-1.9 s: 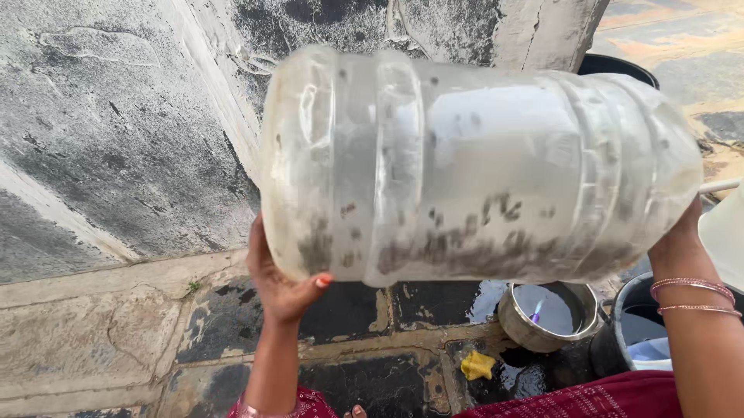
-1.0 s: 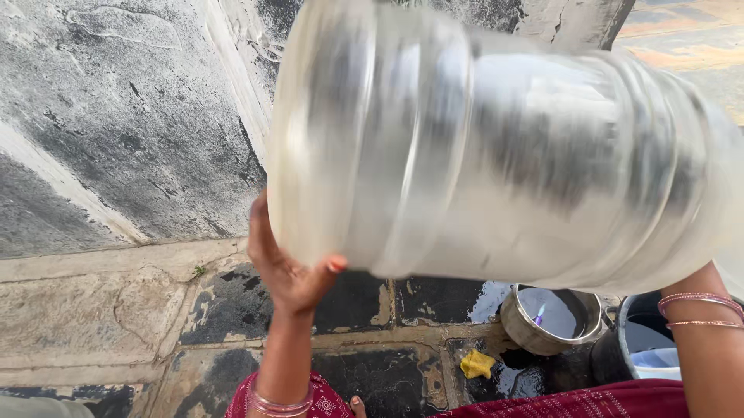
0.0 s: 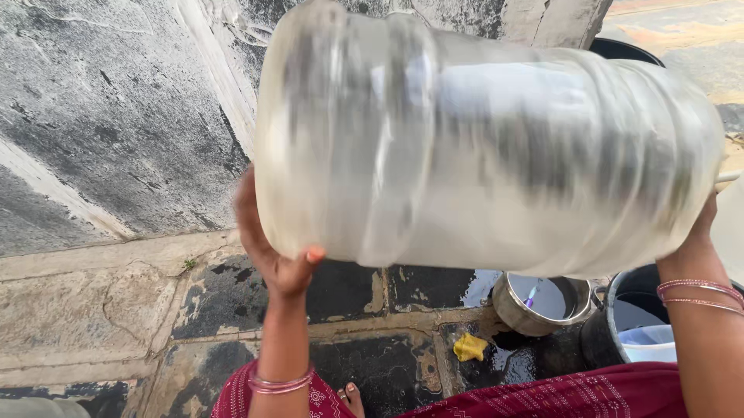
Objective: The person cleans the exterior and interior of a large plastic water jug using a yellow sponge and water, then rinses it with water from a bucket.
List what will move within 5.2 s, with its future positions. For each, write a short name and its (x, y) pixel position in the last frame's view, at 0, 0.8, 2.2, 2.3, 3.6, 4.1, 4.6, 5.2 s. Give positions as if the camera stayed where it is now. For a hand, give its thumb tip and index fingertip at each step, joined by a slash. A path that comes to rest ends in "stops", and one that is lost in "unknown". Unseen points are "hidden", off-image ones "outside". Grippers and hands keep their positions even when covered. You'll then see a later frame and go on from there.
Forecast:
large clear plastic water jug: (482, 149) (465, 149) (477, 167) (450, 221) (446, 230) (484, 176) (451, 213) (453, 198)
left hand: (318, 239)/(254, 179) (254, 207)/(270, 177) (347, 185)/(305, 149) (343, 186)/(299, 174) (330, 203)/(322, 208) (339, 227)/(307, 173) (331, 211)/(300, 197) (335, 203)/(299, 185)
right hand: (704, 152)/(671, 138) (676, 161)/(649, 157) (658, 172)/(626, 174) (611, 201)/(583, 234) (601, 194)/(588, 218) (694, 165)/(662, 148) (632, 175)/(613, 188) (621, 186)/(607, 199)

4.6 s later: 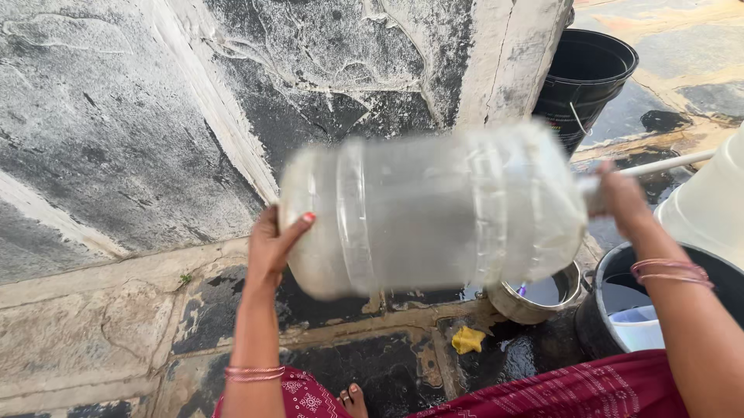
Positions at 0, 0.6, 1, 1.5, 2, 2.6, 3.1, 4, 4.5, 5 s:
large clear plastic water jug: (432, 211) (434, 197) (436, 180) (456, 166) (436, 197) (447, 214) (433, 129) (400, 209) (524, 85) (615, 66)
left hand: (312, 218)/(282, 206) (315, 209)/(281, 194) (291, 217)/(292, 197) (322, 223)/(284, 194) (301, 210)/(288, 212) (326, 210)/(300, 214) (264, 214)/(254, 189) (331, 146)/(285, 144) (603, 36)/outside (666, 104)/outside
right hand: (604, 163)/(589, 176) (596, 174)/(584, 188) (611, 159)/(597, 168) (639, 149)/(614, 151) (618, 162)/(604, 176) (611, 168)/(601, 181) (662, 128)/(636, 129) (511, 251)/(494, 252) (510, 253)/(494, 245) (523, 244)/(512, 236)

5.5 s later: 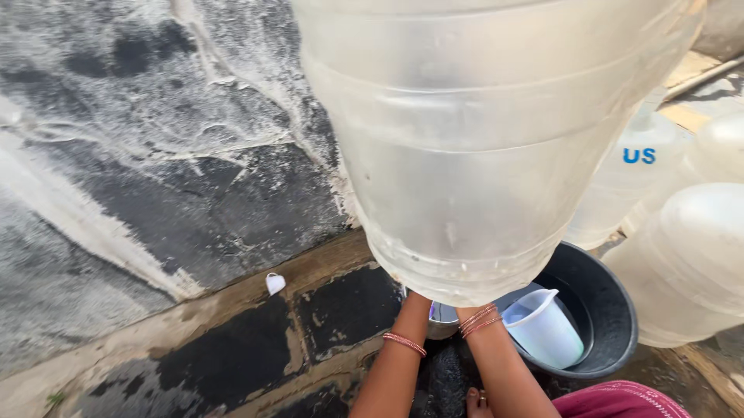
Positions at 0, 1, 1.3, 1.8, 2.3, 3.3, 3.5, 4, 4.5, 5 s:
large clear plastic water jug: (482, 104) (459, 118) (454, 96) (465, 100) (448, 102) (472, 52) (482, 23) (483, 74) (492, 85) (512, 3)
left hand: (457, 254)/(411, 226) (464, 247)/(428, 235) (457, 237)/(425, 224) (453, 243)/(427, 231) (455, 243)/(433, 233) (473, 230)/(463, 223) (481, 221)/(469, 218) (462, 224)/(457, 208) (461, 232)/(455, 219) (402, 231)/(435, 211)
right hand: (463, 245)/(455, 237) (463, 253)/(459, 247) (462, 235)/(454, 225) (457, 238)/(452, 228) (454, 225)/(453, 217) (456, 225)/(446, 215) (464, 218)/(453, 211) (463, 213)/(450, 205) (450, 253)/(445, 246) (461, 181)/(474, 162)

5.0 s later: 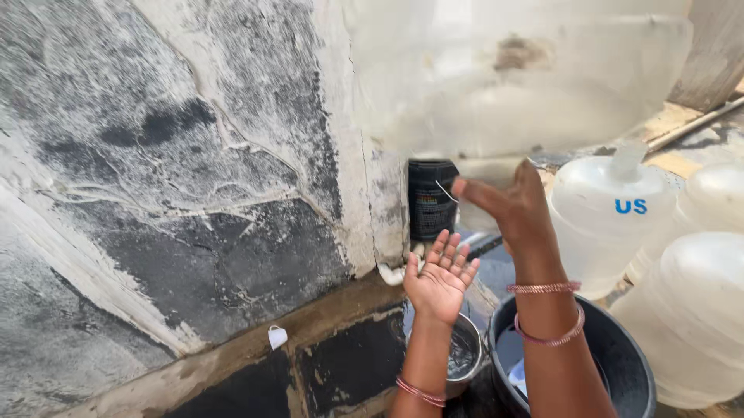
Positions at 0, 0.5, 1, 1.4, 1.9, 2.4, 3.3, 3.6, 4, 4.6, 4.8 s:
large clear plastic water jug: (511, 46) (482, 66) (480, 127) (474, 116) (459, 153) (527, 152) (374, 198) (271, 296) (345, 326) (347, 320) (346, 312)
white plastic mug: (518, 376) (518, 376) (518, 376) (518, 376) (518, 376) (518, 376) (518, 376) (518, 376) (518, 376) (544, 335) (545, 332)
left hand: (410, 252)/(442, 234) (419, 249)/(429, 234) (427, 277)/(441, 264) (428, 272)/(446, 282) (423, 255)/(443, 243) (429, 259)/(445, 244) (341, 272)/(371, 251) (352, 311)/(382, 288) (400, 345)/(426, 342) (362, 294)/(309, 262) (364, 288)/(319, 264)
right hand: (467, 205)/(479, 187) (436, 217)/(447, 221) (440, 272)/(446, 261) (448, 245)/(457, 240) (431, 272)/(436, 266) (449, 275)/(451, 272) (475, 275)/(478, 248) (393, 289)/(383, 235) (322, 292)/(310, 259) (543, 337)/(533, 307) (538, 333)/(523, 313)

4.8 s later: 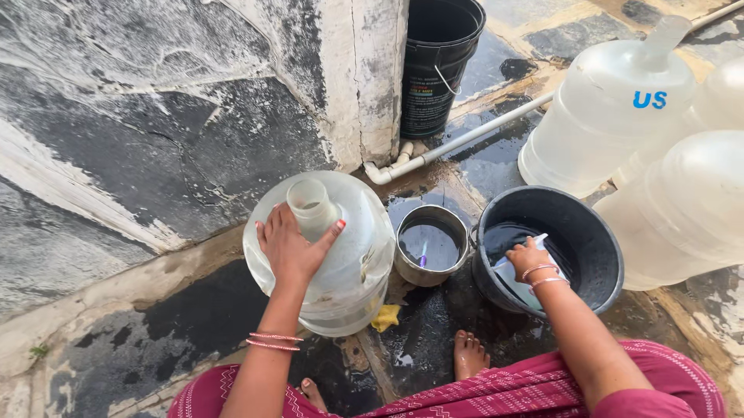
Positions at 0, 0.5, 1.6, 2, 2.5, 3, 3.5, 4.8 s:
large clear plastic water jug: (323, 255) (329, 256) (342, 270) (344, 271) (341, 268) (334, 266) (338, 266) (342, 231)
white plastic mug: (529, 273) (551, 259) (333, 241) (334, 240) (302, 237) (523, 233) (530, 334) (530, 334)
left hand: (341, 229)/(292, 204) (345, 226)/(300, 195) (354, 235)/(315, 201) (356, 238)/(308, 205) (356, 243)/(301, 206) (274, 257)/(258, 247) (311, 317)/(321, 309) (262, 312)/(282, 280)
right hand: (520, 276)/(507, 256) (542, 255)/(556, 249) (366, 203)/(364, 163) (362, 204)/(369, 164) (346, 214)/(355, 178) (512, 217)/(525, 203) (311, 244)/(318, 184) (290, 105)/(341, 53)

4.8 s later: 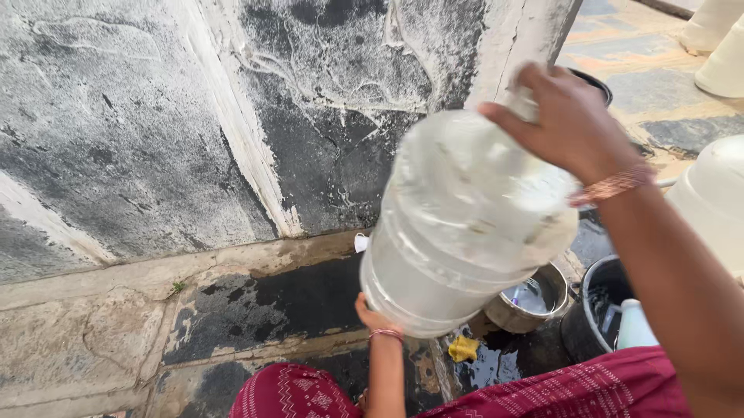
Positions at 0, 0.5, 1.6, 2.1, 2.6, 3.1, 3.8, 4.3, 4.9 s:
large clear plastic water jug: (465, 226) (453, 256) (431, 290) (456, 196) (441, 288) (455, 186) (444, 180) (428, 197) (451, 166)
left hand: (361, 291)/(380, 271) (343, 198)/(334, 213) (358, 238)/(318, 247) (346, 224)/(314, 186) (361, 234)/(322, 241) (363, 217)/(317, 176) (344, 212)/(310, 193) (341, 221)/(295, 198) (271, 215)/(287, 211)
right hand: (483, 114)/(520, 88) (578, 233)/(556, 262) (544, 267)/(536, 286) (586, 222)/(593, 211) (554, 257)/(549, 281) (591, 194)/(573, 188) (604, 188)/(589, 185) (563, 202)/(542, 205) (646, 180)/(617, 182)

